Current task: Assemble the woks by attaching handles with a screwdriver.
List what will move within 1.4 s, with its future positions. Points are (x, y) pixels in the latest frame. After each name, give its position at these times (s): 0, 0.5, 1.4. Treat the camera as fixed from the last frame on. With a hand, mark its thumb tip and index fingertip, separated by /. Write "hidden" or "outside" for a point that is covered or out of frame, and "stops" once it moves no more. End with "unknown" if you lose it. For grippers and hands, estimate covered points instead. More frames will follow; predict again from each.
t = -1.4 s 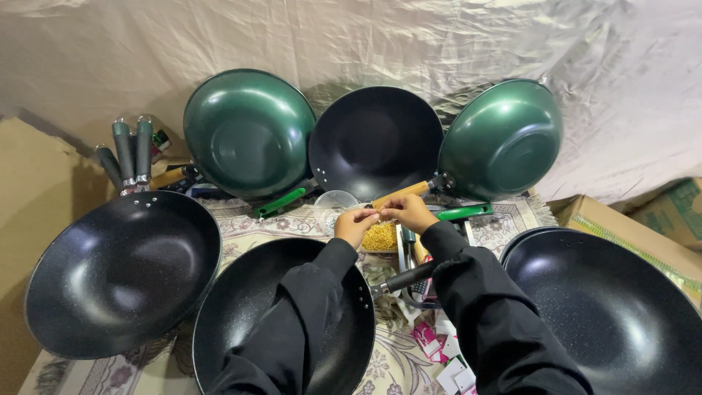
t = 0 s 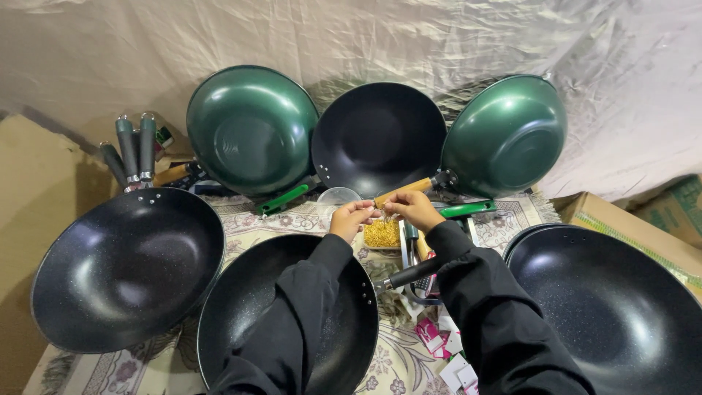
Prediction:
left hand: (373, 209)/(372, 204) (379, 215)/(376, 204) (373, 198)/(373, 188)

